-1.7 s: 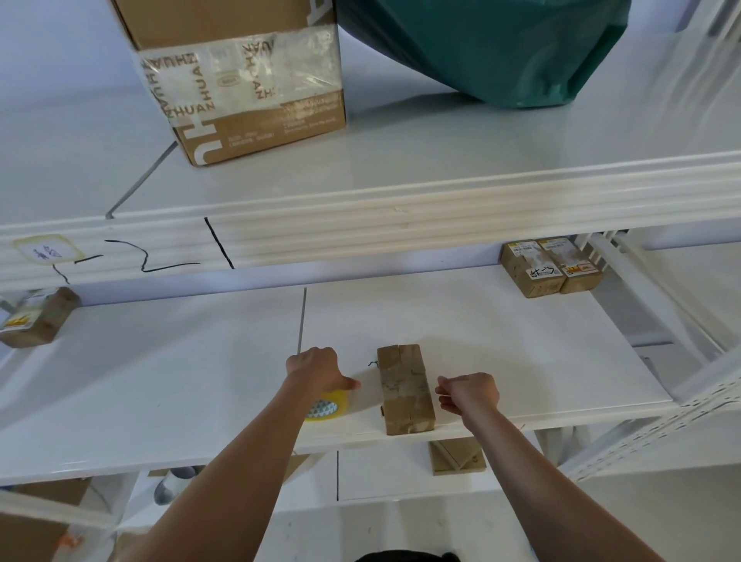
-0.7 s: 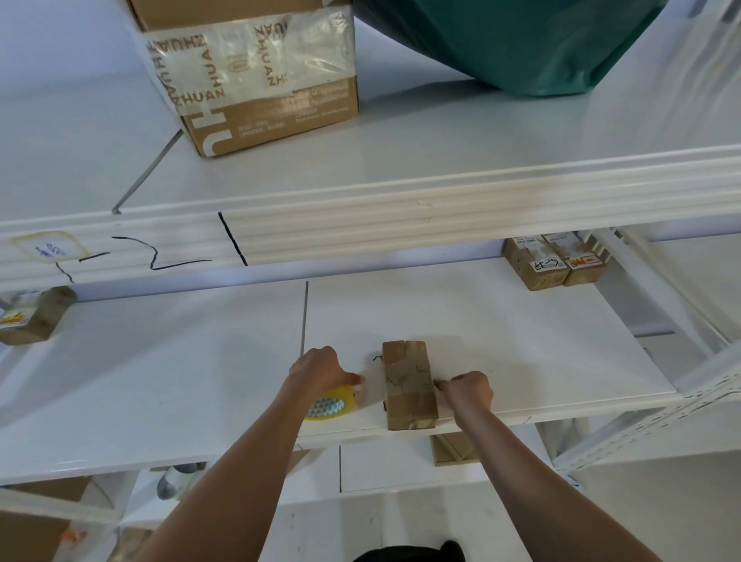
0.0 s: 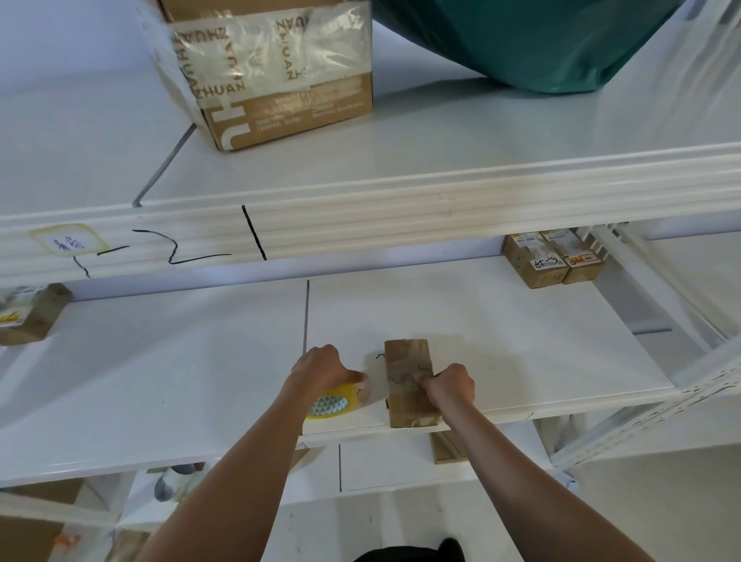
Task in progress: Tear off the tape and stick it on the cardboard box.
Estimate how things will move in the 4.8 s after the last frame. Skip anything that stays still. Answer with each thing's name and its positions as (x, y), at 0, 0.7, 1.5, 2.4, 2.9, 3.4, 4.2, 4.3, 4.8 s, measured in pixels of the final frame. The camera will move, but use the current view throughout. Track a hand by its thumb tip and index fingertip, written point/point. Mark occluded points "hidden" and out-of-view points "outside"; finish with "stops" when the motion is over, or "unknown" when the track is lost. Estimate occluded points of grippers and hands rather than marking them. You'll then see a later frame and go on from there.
small pink box cutter: (365, 388) (365, 388) (365, 388) (351, 368) (344, 357) (405, 343) (403, 381) (402, 381) (400, 371)
left hand: (366, 373)/(334, 373) (366, 373)/(334, 371) (353, 367)/(334, 377) (356, 365)/(337, 378) (353, 367)/(335, 378) (350, 366)/(349, 363) (362, 376)/(356, 376) (362, 381)/(355, 380) (365, 369)/(359, 371)
right hand: (416, 374)/(436, 382) (418, 375)/(434, 380) (423, 350)/(419, 335) (359, 369)/(351, 373) (355, 356)/(345, 351) (396, 339)/(405, 328) (401, 380)/(396, 385) (402, 380)/(396, 380) (400, 365)/(398, 365)

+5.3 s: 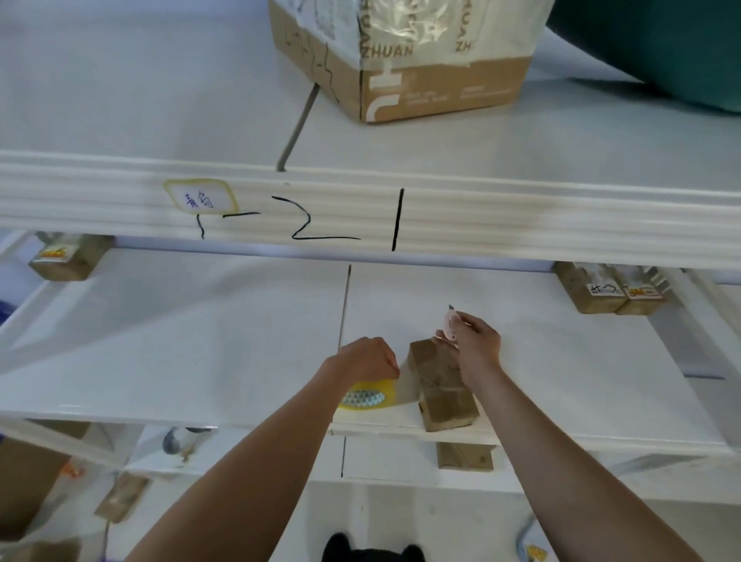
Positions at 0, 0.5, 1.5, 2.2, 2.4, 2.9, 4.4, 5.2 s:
yellow tape roll: (367, 394) (355, 382) (347, 378) (345, 380) (346, 381) (353, 383) (348, 388) (345, 381)
small plain brown cardboard box: (441, 386) (426, 380) (420, 375) (420, 374) (416, 376) (416, 376) (409, 372) (417, 373)
small pink box cutter: (453, 324) (446, 334) hidden (496, 389) stops
left hand: (397, 372)/(395, 371) (386, 363)/(379, 361) (379, 356)/(379, 360) (377, 362)/(366, 353) (373, 361)/(363, 354) (374, 361)/(365, 353) (368, 365)/(362, 361) (375, 362)/(374, 360)
right hand: (452, 320)/(449, 317) (450, 328)/(445, 326) (467, 367)/(499, 368) (415, 397)/(434, 403) (415, 397)/(434, 401) (416, 393)/(442, 384) (398, 436)/(411, 378) (397, 407)/(421, 361)

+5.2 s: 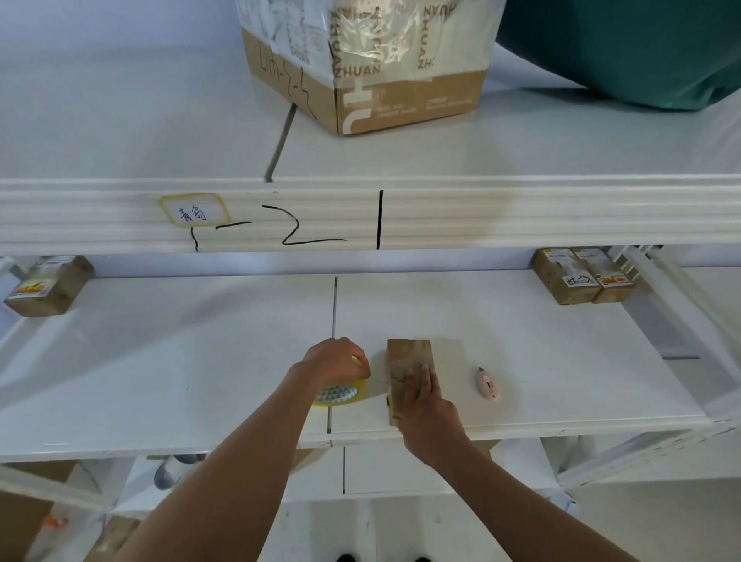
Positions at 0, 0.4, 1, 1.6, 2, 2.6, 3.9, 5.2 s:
small pink box cutter: (487, 385) (487, 385) hidden hidden (396, 349) (391, 372) (382, 376) (384, 383)
right hand: (394, 412)/(412, 364) (395, 414)/(410, 363) (452, 373)/(458, 354) (483, 387)/(491, 375) (398, 344)/(393, 352) (386, 368)/(391, 370) (377, 372)/(378, 372) (376, 384)/(378, 381)

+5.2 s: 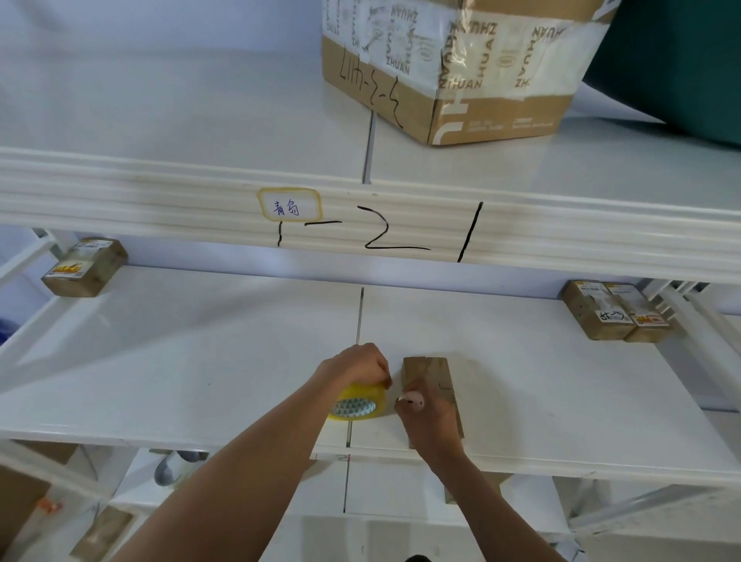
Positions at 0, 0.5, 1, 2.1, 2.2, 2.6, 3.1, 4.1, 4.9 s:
yellow tape roll: (357, 402) (355, 408) (352, 409) (352, 414) (353, 414) (354, 414) (358, 397) (356, 397) (332, 401)
small plain brown cardboard box: (433, 390) (425, 394) (421, 396) (429, 402) (426, 401) (424, 401) (427, 400) (426, 412) (426, 412)
small pink box cutter: (412, 401) (424, 392) (426, 391) hidden hidden hidden (485, 418) stops
left hand: (391, 383)/(387, 380) (394, 389)/(387, 385) (389, 388)/(383, 384) (389, 391)/(383, 389) (387, 391)/(383, 389) (396, 402)/(383, 394) (397, 393)/(384, 380) (390, 398)/(381, 387) (368, 379)/(364, 380)
right hand: (402, 401)/(405, 398) (421, 387)/(419, 387) (423, 387)/(422, 387) (469, 385)/(488, 380) (430, 378)/(458, 365) (427, 393)/(447, 403) (435, 387)/(451, 408) (386, 393)/(389, 390) (394, 390)/(393, 381)

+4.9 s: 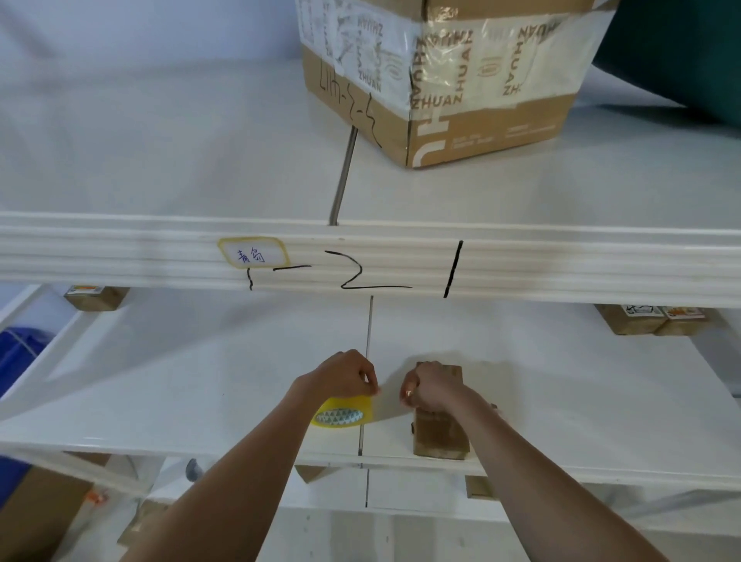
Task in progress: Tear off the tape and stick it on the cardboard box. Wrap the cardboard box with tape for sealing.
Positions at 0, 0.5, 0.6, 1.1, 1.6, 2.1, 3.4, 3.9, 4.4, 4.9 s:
yellow tape roll: (342, 411) (347, 415) (348, 414) (348, 414) (345, 422) (365, 428) (366, 449) (373, 490) (385, 516) (386, 519)
small plain brown cardboard box: (439, 418) (439, 418) (439, 418) (433, 399) (436, 399) (441, 414) (439, 400) (451, 406) stops
left hand: (377, 388)/(374, 389) (383, 391)/(377, 391) (384, 392)/(378, 391) (384, 389)/(377, 388) (380, 389)/(374, 389) (376, 375)/(387, 388) (371, 404)/(381, 404) (393, 452)/(396, 439) (397, 495)/(391, 467) (399, 483)/(373, 480)
right hand: (406, 396)/(405, 386) (411, 407)/(402, 381) (415, 407)/(402, 374) (414, 402)/(443, 363) (411, 398)/(453, 364) (402, 384)/(408, 407) (413, 392)/(463, 364) (392, 446)/(394, 450) (406, 458)/(394, 470) (398, 450)/(392, 457)

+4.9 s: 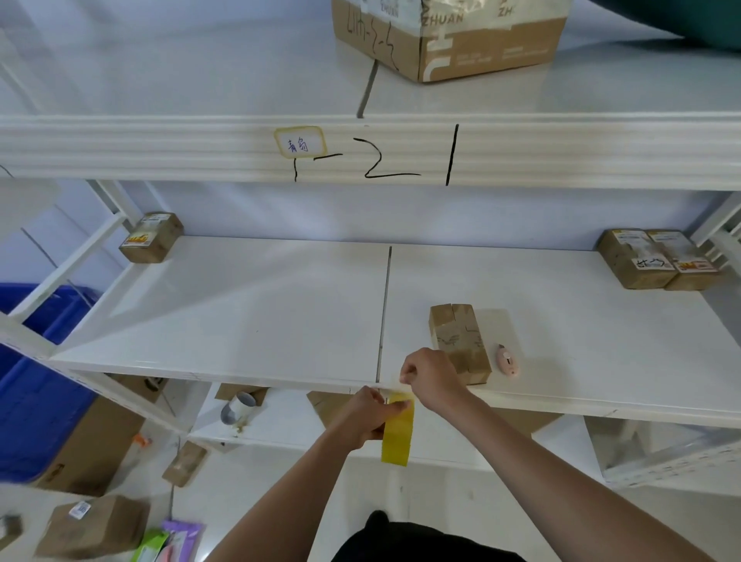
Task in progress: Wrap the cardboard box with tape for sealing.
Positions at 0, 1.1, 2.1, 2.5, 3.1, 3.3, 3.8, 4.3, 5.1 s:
small plain brown cardboard box: (460, 343) (460, 343) (452, 334) (455, 313) (488, 300) (500, 303) (533, 298) (541, 315) (495, 309)
left hand: (410, 402)/(388, 402) (391, 388)/(382, 404) (442, 326)/(431, 331) (444, 282)/(444, 303) (463, 289)/(467, 291) (479, 294)/(483, 295) (470, 277)/(474, 291) (545, 302)/(518, 295) (477, 305)/(488, 301)
right hand: (410, 374)/(404, 379) (399, 369)/(397, 334) (455, 319)/(474, 324) (458, 289)/(461, 302) (512, 269)/(481, 285) (531, 267)/(491, 288) (540, 279)/(527, 282) (549, 297)/(529, 297) (520, 301)/(497, 299)

